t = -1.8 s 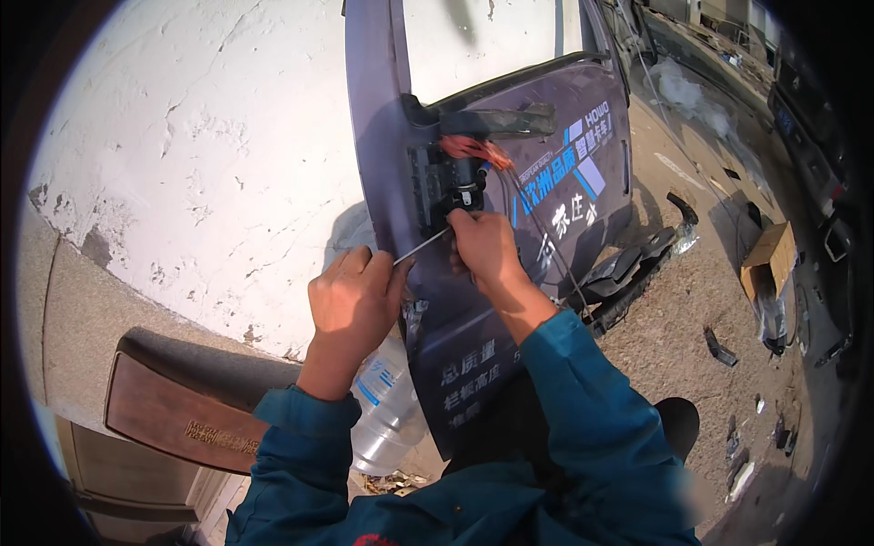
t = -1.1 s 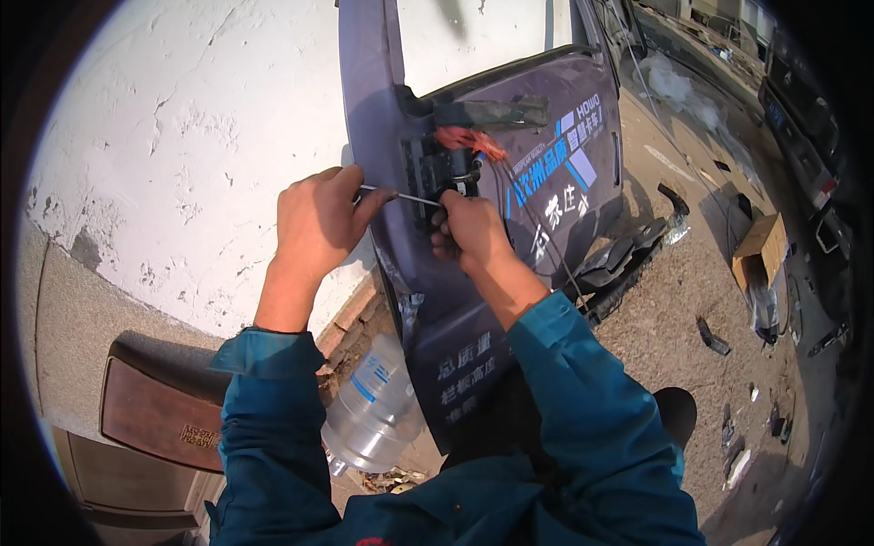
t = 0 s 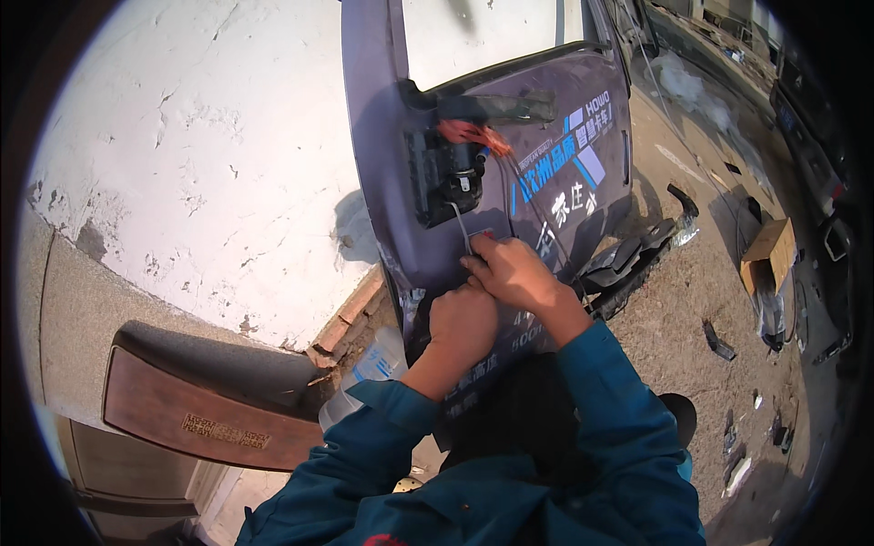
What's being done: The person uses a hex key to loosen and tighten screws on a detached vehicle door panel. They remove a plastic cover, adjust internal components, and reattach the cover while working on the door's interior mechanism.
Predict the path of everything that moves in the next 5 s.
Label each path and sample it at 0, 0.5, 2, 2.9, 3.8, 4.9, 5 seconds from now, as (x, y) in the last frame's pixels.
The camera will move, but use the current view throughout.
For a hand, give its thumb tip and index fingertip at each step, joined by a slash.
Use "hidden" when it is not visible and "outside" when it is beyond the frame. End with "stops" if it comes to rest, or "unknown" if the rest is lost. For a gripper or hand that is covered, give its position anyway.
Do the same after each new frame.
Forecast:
L-shaped metal hex key: (466, 238) (487, 196) (488, 183) (499, 239) (476, 235) (489, 207) (489, 201)
left hand: (479, 310)/(473, 302) (552, 212)/(552, 203) (398, 203)/(400, 186) stops
right hand: (466, 262)/(480, 257) (503, 195)/(523, 185) (512, 170)/(508, 168) (494, 250)/(502, 249) (471, 233)/(482, 237) (491, 217)/(503, 210) (488, 208)/(500, 208)

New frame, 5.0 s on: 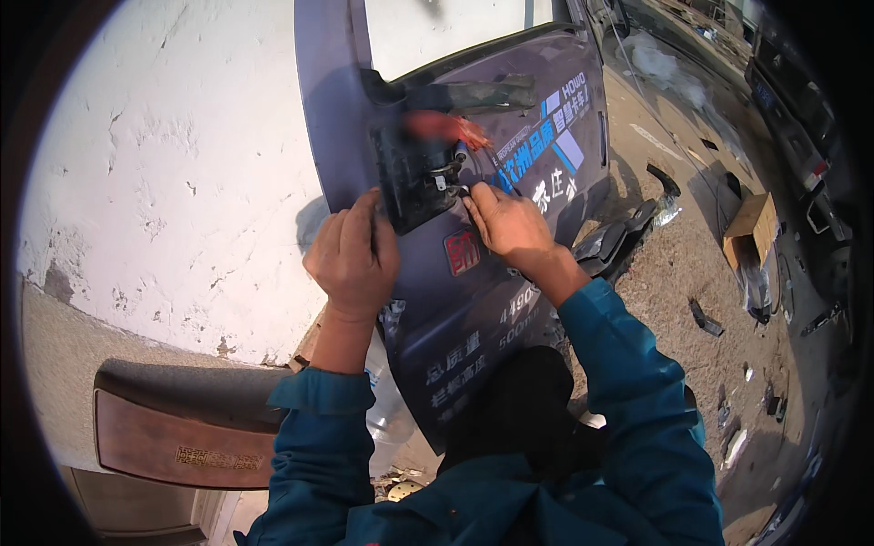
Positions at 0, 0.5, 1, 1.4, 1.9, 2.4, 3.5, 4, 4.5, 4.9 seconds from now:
L-shaped metal hex key: (468, 198) (471, 200) (463, 242) (459, 245) (459, 240) (469, 233) (481, 199) (438, 260) (410, 266) (404, 264)
left hand: (372, 210)/(375, 193) (369, 213)/(376, 194) (375, 210)/(376, 195) (375, 210)/(377, 195) (374, 212)/(376, 193) (373, 220)/(376, 198) (369, 217)/(374, 196) (370, 215)/(372, 195) (370, 215)/(373, 196) (356, 217)/(361, 201)
right hand: (467, 206)/(481, 204) (470, 204)/(484, 210) (462, 204)/(466, 219) (457, 201)/(459, 223) (445, 224)/(463, 211) (459, 242)/(475, 230) (477, 202)/(491, 205) (429, 229)/(438, 244) (420, 219)/(414, 236) (422, 215)/(414, 232)

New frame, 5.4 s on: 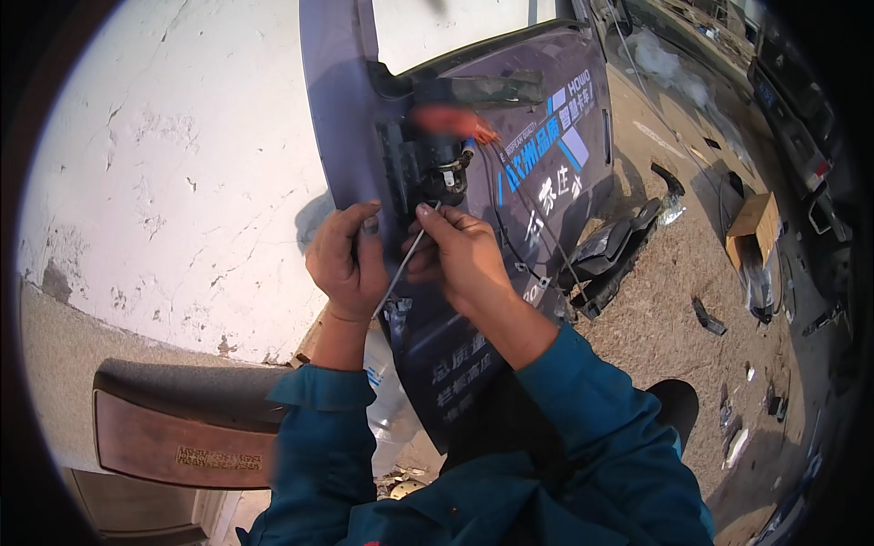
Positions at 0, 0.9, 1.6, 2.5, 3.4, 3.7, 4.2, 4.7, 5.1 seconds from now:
L-shaped metal hex key: (406, 259) (514, 214) (481, 205) (488, 193) (488, 201) (490, 198) (497, 198) (511, 185) (502, 188)
left hand: (362, 221)/(369, 205) (377, 228)/(388, 209) (451, 203)/(477, 219) (443, 182)/(469, 189) (445, 183)/(472, 189) (446, 180)/(474, 188) (449, 180)/(479, 186) (455, 177)/(486, 179) (457, 177)/(486, 180)
right hand: (422, 204)/(415, 225) (510, 207)/(505, 216) (505, 207)/(498, 219) (513, 205)/(512, 215) (537, 210)/(529, 185) (539, 218)/(520, 195) (542, 211)/(533, 217) (564, 181)/(556, 168) (550, 206)/(533, 193)

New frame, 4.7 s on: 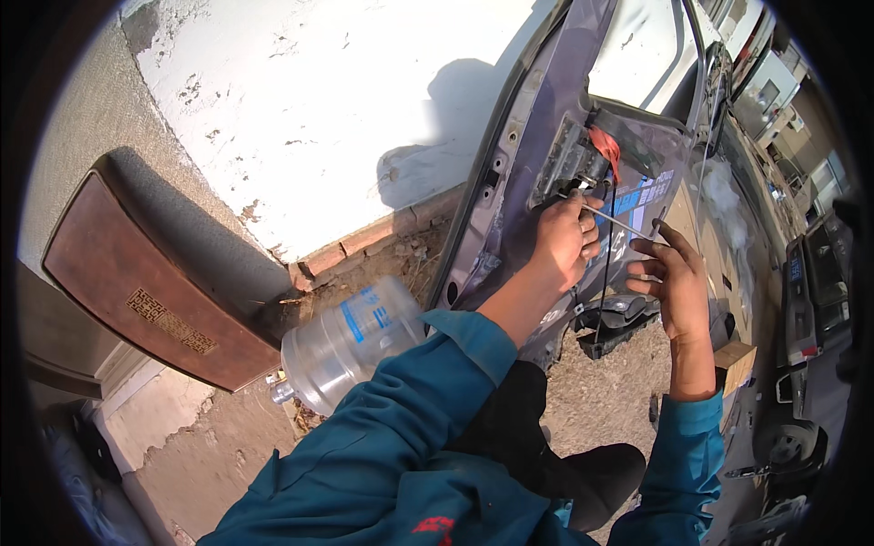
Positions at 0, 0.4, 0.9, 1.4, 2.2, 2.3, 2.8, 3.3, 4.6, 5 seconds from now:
L-shaped metal hex key: (613, 221) (607, 219) (609, 219) (608, 224) (607, 220) (602, 220) (600, 230) (607, 225) (594, 223) (594, 221)
left hand: (573, 190)/(595, 206) (575, 191)/(595, 207) (575, 191)/(595, 207) (572, 189)/(591, 206) (571, 191)/(592, 206) (574, 192)/(594, 208) (574, 192)/(596, 211) (584, 198)/(603, 215) (573, 214)/(582, 223) (544, 202)/(542, 196)
right hand: (654, 240)/(649, 229) (637, 251)/(628, 236) (650, 243)/(647, 222) (639, 250)/(623, 249) (648, 259)/(632, 233) (644, 266)/(631, 235) (649, 259)/(636, 238) (656, 242)/(627, 235) (621, 230)/(611, 231) (620, 229)/(606, 229)

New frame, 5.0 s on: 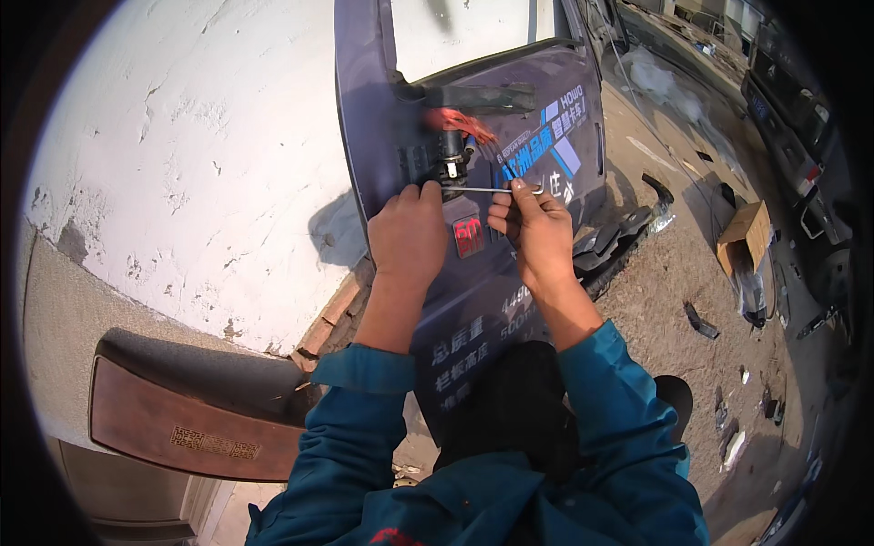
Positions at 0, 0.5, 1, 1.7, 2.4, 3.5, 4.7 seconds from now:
L-shaped metal hex key: (489, 190) (488, 190) (488, 189) (469, 182) (483, 189) (475, 183) (486, 187)
left hand: (433, 201)/(429, 196) (428, 193)/(426, 196) (429, 193)/(424, 193) (417, 196)/(412, 188) (427, 197)/(427, 186) (432, 188)/(421, 195) (417, 188)/(413, 188)
right hand: (518, 181)/(507, 189) (511, 183)/(500, 187) (498, 193)/(490, 186) (479, 184)/(475, 173) (464, 185)/(476, 162) (463, 186)/(465, 174) (474, 191)/(469, 182)

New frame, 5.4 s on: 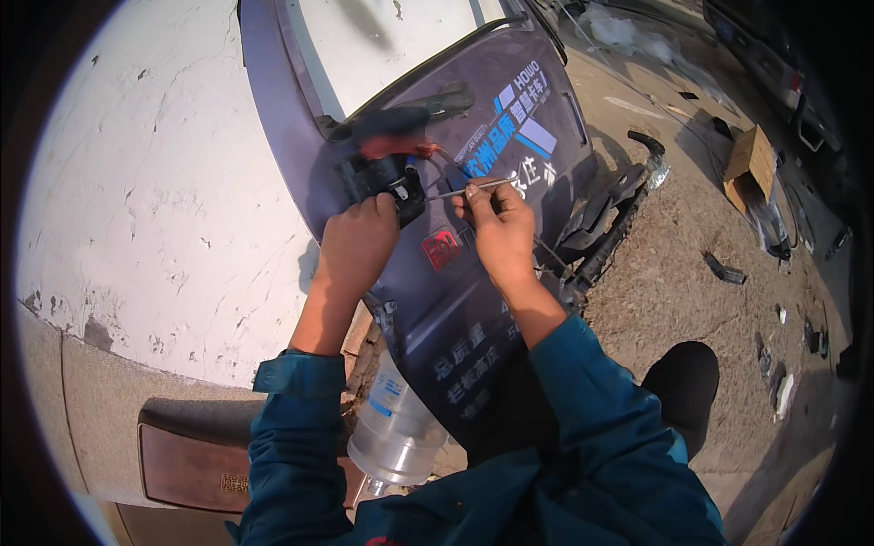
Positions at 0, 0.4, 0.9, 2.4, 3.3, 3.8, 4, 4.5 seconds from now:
L-shaped metal hex key: (467, 190) (446, 245) (429, 246) (406, 233) (450, 189) (457, 187) (447, 192) (438, 178)
black cord tied with red rag: (460, 171) (460, 171) (460, 171) (460, 171) (460, 171) (486, 178) (485, 184) (462, 169)
left hand: (388, 217)/(379, 215) (390, 280)/(399, 284) (413, 313)/(410, 309) (392, 283)/(389, 285) (505, 192)/(504, 191) (491, 181)/(499, 174) (482, 185)/(487, 191) (471, 165)/(478, 172)
right hand: (473, 188)/(467, 188) (444, 228)/(441, 229) (425, 225)/(421, 233) (403, 221)/(401, 232) (467, 194)/(462, 186) (512, 188)/(510, 185) (494, 171)/(487, 186) (468, 130)/(462, 139)

